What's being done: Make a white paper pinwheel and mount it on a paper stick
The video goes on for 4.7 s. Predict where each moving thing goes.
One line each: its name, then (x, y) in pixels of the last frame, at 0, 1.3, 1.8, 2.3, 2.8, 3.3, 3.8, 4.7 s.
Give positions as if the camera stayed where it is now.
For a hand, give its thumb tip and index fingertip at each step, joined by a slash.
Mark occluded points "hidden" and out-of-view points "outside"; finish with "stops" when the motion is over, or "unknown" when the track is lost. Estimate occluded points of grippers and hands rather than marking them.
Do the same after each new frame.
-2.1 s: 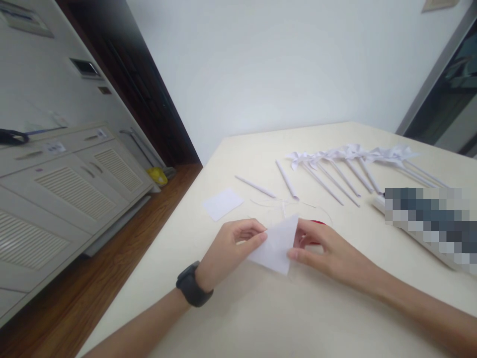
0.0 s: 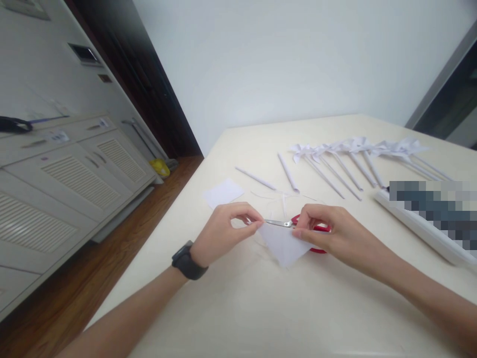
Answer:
white paper square: (283, 244) (276, 245) (277, 239) (278, 246) (274, 235) (271, 235) (271, 236) (291, 274)
left hand: (262, 221)/(265, 228) (273, 227)/(264, 192) (287, 250)/(283, 204) (277, 237)/(298, 222) (268, 226)/(286, 221) (266, 224)/(280, 229) (276, 236)/(278, 241) (289, 261)/(279, 258)
right hand: (296, 231)/(308, 241) (289, 240)/(288, 241) (293, 240)/(287, 240) (290, 244)/(285, 237) (295, 228)/(298, 234) (294, 230)/(299, 239) (291, 241)/(297, 250) (287, 252)/(309, 266)

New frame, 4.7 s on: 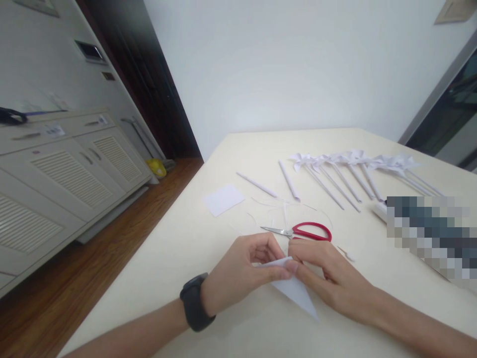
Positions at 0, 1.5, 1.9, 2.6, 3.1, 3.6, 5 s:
white paper square: (294, 286) (295, 284) (293, 285) (292, 275) (289, 254) (282, 242) (277, 235)
left hand: (293, 273)/(282, 269) (285, 262)/(281, 271) (281, 257)/(276, 269) (274, 239)/(290, 242) (277, 238)/(276, 245) (283, 251)/(282, 219) (274, 238)/(280, 223)
right hand: (290, 263)/(312, 279) (297, 261)/(318, 277) (294, 262)/(310, 280) (291, 253)/(309, 283) (294, 240)/(295, 270) (291, 258)/(302, 270) (294, 243)/(299, 251)

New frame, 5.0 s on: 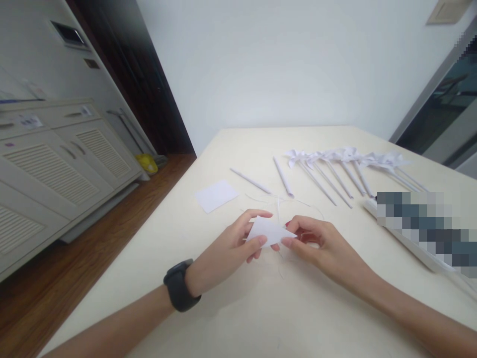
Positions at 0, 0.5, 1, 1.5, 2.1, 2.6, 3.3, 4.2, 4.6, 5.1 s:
white paper square: (270, 232) (271, 240) (276, 244) (273, 255) (272, 266) (263, 232) (269, 230) (261, 222) stops
left hand: (266, 235)/(273, 219) (270, 238)/(272, 257) (268, 237)/(272, 261) (268, 234)/(279, 228) (271, 242)/(276, 240) (259, 222)/(256, 227) (267, 232)/(264, 219) unknown
right hand: (287, 239)/(291, 247) (283, 247)/(290, 259) (284, 242)/(291, 253) (284, 248)/(287, 260) (287, 255)/(287, 271) (288, 239)/(289, 252) (289, 235)/(295, 247) (288, 233)/(300, 245) (288, 236)/(299, 246) (282, 245)/(292, 255)

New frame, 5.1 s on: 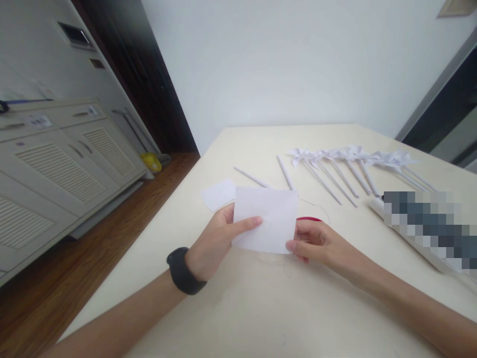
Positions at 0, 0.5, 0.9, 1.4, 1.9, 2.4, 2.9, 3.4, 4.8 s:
white paper square: (266, 220) (270, 227) (278, 244) (280, 233) (280, 226) (280, 225) (280, 224) (280, 222) (283, 214)
left hand: (262, 217)/(267, 203) (264, 224)/(267, 208) (276, 239)/(278, 216) (272, 233)/(277, 206) (266, 220)/(273, 202) (259, 209)/(271, 201) (262, 214)/(273, 200) (267, 218)/(276, 201) (250, 210)/(253, 234)

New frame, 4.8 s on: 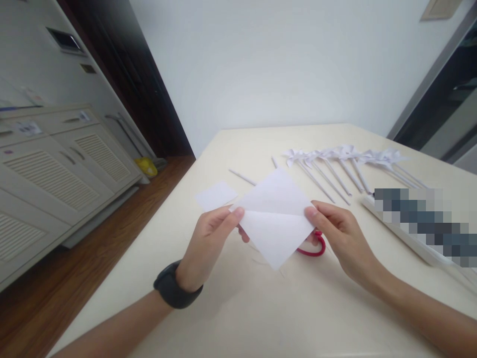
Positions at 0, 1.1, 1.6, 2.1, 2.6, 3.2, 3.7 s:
white paper square: (275, 215) (274, 216) (273, 215) (273, 217) (254, 196) (224, 180) (212, 171)
red-handled scissors: (308, 242) (308, 242) (308, 242) (308, 242) (308, 242) (288, 233) (280, 217)
left hand: (243, 213)/(246, 236) (257, 228)/(242, 262) (257, 228)/(241, 258) (262, 236)/(247, 264) (251, 220)/(233, 251) (229, 199)/(207, 226) (218, 194)/(198, 223)
right hand: (308, 210)/(314, 235) (308, 211)/(316, 235) (309, 209)/(316, 235) (308, 210)/(315, 235) (302, 210)/(299, 218) (302, 237)/(304, 235) (288, 224)/(289, 239)

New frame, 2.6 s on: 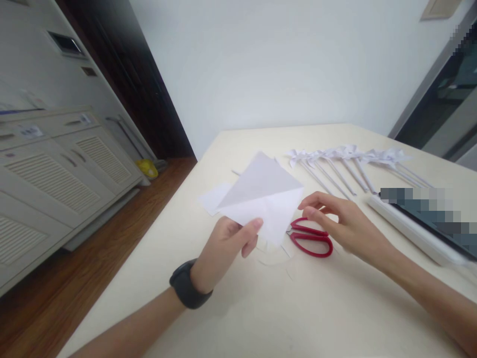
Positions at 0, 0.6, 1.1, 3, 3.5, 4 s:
white paper square: (262, 197) (231, 181) (219, 172) (232, 190) stops
red-handled scissors: (300, 235) (297, 235) (295, 222) (274, 234) (271, 231) (273, 236)
left hand: (258, 221)/(242, 253) (235, 200)/(214, 228) (224, 195)/(205, 225) (248, 211)/(240, 231) (250, 215)/(249, 232) (252, 215)/(252, 232)
right hand: (310, 211)/(306, 219) (308, 238)/(310, 236) (297, 225)/(298, 240) (272, 223)/(267, 251) (268, 227)/(256, 246) (270, 228)/(263, 257)

